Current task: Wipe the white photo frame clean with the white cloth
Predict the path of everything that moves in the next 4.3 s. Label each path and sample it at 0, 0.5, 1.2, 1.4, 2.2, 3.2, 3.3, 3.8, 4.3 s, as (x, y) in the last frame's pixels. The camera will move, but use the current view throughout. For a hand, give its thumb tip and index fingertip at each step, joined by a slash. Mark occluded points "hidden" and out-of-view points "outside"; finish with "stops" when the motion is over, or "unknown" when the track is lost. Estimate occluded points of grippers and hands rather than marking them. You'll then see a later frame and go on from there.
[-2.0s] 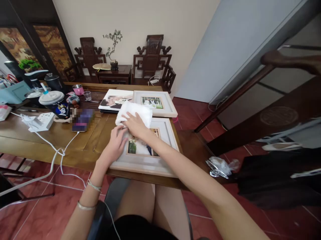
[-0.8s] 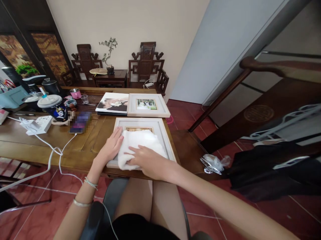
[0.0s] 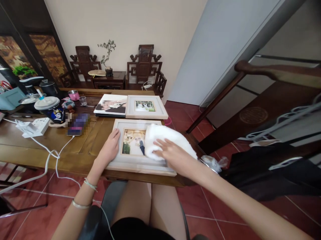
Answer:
white cloth: (168, 141) (161, 126) (161, 141) (157, 124) (159, 140) (157, 135) (156, 125) (157, 155) (151, 121)
right hand: (171, 156)/(153, 153) (156, 137)/(147, 131) (159, 156)/(144, 149) (153, 136)/(145, 128) (155, 154)/(141, 144) (150, 147)/(139, 137) (148, 136)/(140, 126) (157, 176)/(136, 172) (140, 135)/(134, 124)

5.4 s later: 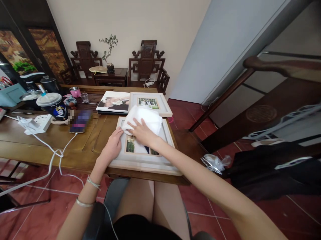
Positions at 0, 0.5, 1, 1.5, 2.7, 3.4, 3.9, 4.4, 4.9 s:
white cloth: (142, 122) (159, 147) (138, 117) (175, 121) (188, 149) (151, 152) (190, 163) (140, 150) (192, 158)
right hand: (137, 134)/(127, 131) (158, 164)/(140, 165) (132, 126)/(126, 126) (173, 127)/(161, 129) (189, 169)/(167, 164) (147, 172)/(131, 168) (182, 184)/(167, 183) (136, 165)/(132, 172) (201, 179)/(176, 179)

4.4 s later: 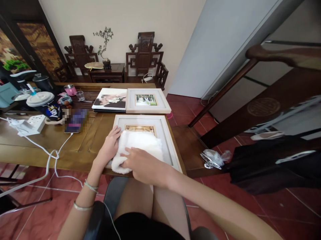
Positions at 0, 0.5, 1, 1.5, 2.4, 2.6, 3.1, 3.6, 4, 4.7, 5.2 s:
white cloth: (137, 149) (190, 157) (164, 119) (166, 129) (173, 155) (167, 153) (157, 123) (164, 150) (158, 116) (162, 153) (150, 117)
right hand: (132, 165)/(129, 173) (199, 178)/(174, 179) (161, 128)/(150, 125) unknown

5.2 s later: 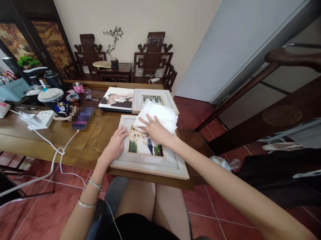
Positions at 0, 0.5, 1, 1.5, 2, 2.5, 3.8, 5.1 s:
white cloth: (157, 119) (161, 162) (159, 118) (172, 148) (148, 141) (148, 120) (154, 139) (148, 118)
left hand: (121, 140)/(130, 134) (121, 139)/(130, 133) (121, 140)/(131, 134) (121, 141)/(131, 135) (122, 140)/(130, 133) (122, 138)/(126, 126) (121, 139)/(128, 129) (129, 135)/(127, 123)
right hand: (151, 132)/(138, 128) (168, 180)/(139, 183) (149, 131)/(140, 122) (179, 166)/(155, 173) (148, 155)/(130, 156) (139, 133)/(130, 130) (157, 156)/(137, 157) (137, 127)/(130, 125)

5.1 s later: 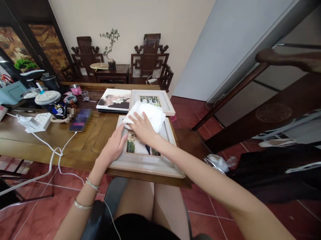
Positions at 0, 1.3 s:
white cloth: (145, 118) (140, 143)
right hand: (134, 127)/(128, 126) (135, 161)/(121, 159)

